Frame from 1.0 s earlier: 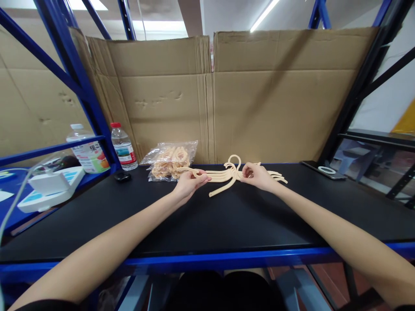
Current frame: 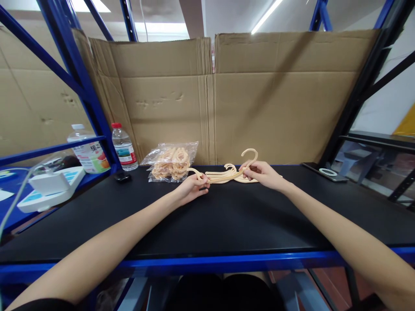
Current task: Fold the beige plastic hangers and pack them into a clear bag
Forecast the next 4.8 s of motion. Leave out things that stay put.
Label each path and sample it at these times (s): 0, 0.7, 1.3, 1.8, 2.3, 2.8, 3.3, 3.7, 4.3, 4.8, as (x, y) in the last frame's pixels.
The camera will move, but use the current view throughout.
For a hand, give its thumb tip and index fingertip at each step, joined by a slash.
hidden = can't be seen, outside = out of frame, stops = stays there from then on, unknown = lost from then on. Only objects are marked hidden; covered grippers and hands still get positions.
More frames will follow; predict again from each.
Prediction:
beige plastic hanger: (248, 167) (245, 168) (247, 167) (246, 169) (248, 168) (246, 169) (246, 168) (248, 165) (242, 187) (241, 191)
beige hanger end piece: (198, 174) (200, 176) (199, 174) (198, 174) (198, 173) (198, 174) (195, 175) (192, 176) (194, 189) (189, 197)
left hand: (210, 182)/(205, 181) (211, 186)/(205, 183) (209, 184)/(204, 181) (208, 185)/(202, 181) (205, 182)/(202, 178) (207, 183)/(202, 181) (209, 185)/(201, 180) (211, 178)/(205, 179) (232, 215)/(237, 200) (232, 214)/(234, 201)
right hand: (243, 171)/(240, 172) (241, 174)/(237, 173) (242, 172)/(238, 173) (241, 173)/(236, 174) (242, 171)/(238, 173) (240, 172)/(236, 173) (239, 172)/(236, 172) (243, 166)/(246, 166) (237, 188)/(235, 173) (238, 191)/(235, 189)

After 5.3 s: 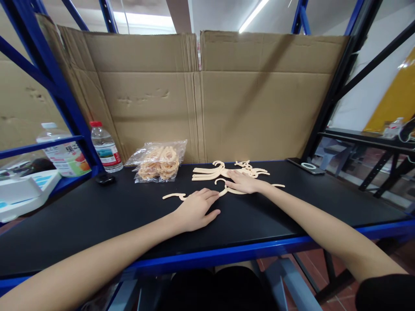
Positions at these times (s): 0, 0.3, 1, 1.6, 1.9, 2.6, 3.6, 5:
beige plastic hanger: (223, 174) (223, 174) (223, 174) (223, 174) (223, 174) (218, 173) (221, 165) (229, 163)
beige hanger end piece: hidden hidden (243, 164) (242, 163) (242, 162) (209, 181) (175, 165) (182, 168)
left hand: (219, 212)/(222, 199) (219, 211)/(222, 196) (219, 209)/(221, 192) (222, 216)/(232, 205) (221, 216)/(233, 207) (215, 185)/(215, 187) (192, 169)/(188, 170) (194, 180)/(188, 177)
right hand: (225, 184)/(224, 172) (221, 183)/(222, 172) (249, 166)/(242, 168) (244, 166)/(242, 168) (248, 159)/(245, 161) (219, 178)/(218, 178) (234, 174)/(235, 175) (236, 169)/(236, 172)

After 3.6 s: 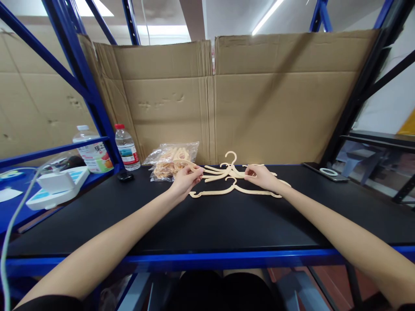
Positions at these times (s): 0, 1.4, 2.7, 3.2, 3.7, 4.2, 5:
beige plastic hanger: (232, 167) (241, 165) (240, 164) (237, 162) (237, 156) (240, 155) (237, 185)
beige hanger end piece: (188, 165) (195, 168) (195, 168) (191, 167) (187, 171) (189, 169) (181, 192)
left hand: (204, 170)/(201, 171) (206, 180)/(200, 177) (204, 180)/(199, 176) (203, 182)/(198, 177) (204, 174)/(202, 172) (219, 188)/(225, 183) (209, 197)/(210, 198)
right hand: (245, 176)/(247, 177) (248, 171)/(248, 174) (247, 171)/(245, 173) (246, 171)/(244, 173) (248, 168)/(246, 170) (249, 168)/(249, 170) (254, 197)/(252, 194)

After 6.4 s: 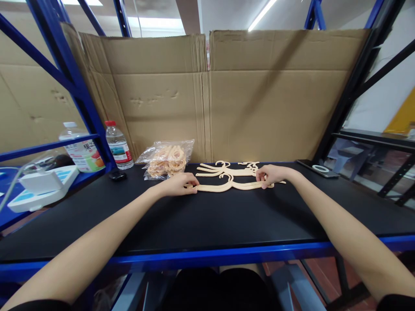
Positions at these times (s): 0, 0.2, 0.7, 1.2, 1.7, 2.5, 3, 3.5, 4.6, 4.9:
beige plastic hanger: (227, 171) (227, 171) (227, 171) (227, 171) (227, 171) (227, 171) (227, 171) (227, 172) (245, 151) (240, 166)
beige hanger end piece: hidden hidden hidden (248, 164) (248, 163) (246, 164) (241, 153) (202, 176) (183, 164) (184, 170)
left hand: (197, 191)/(199, 189) (197, 190)/(199, 187) (189, 188)/(188, 187) (185, 186)/(186, 187) (198, 186)/(200, 188) (202, 191)/(204, 194) (222, 195)/(224, 190) (216, 182)/(210, 184) (200, 171)/(198, 169) (202, 178)/(199, 177)
right hand: (265, 188)/(261, 184) (266, 187)/(261, 184) (264, 178)/(259, 176) (271, 162)/(269, 164) (253, 167)/(252, 168) (254, 165)/(251, 166) (245, 150)/(245, 148) (221, 190)/(218, 187) (249, 164)/(244, 163) (245, 172)/(251, 179)

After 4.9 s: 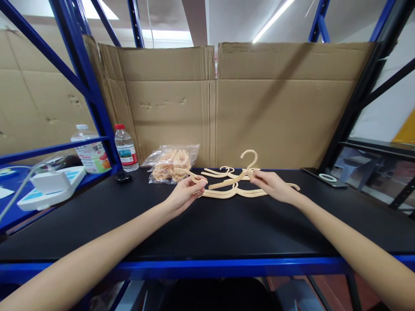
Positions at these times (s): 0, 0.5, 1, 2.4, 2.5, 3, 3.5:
beige plastic hanger: (246, 172) (249, 176) (249, 178) (244, 178) (244, 178) (247, 168) (241, 181)
beige hanger end piece: (190, 175) (195, 174) (200, 178) (193, 180) (191, 180) (190, 185) (192, 197)
left hand: (208, 183)/(205, 182) (208, 184)/(204, 184) (210, 188)/(206, 188) (206, 194)/(197, 187) (205, 193)/(196, 187) (212, 192)/(202, 191) (220, 220)/(232, 215)
right hand: (251, 178)/(257, 185) (253, 181)/(252, 185) (253, 182)/(250, 186) (249, 185)/(244, 182) (249, 186)/(243, 182) (252, 177)/(247, 170) (248, 188)/(240, 181)

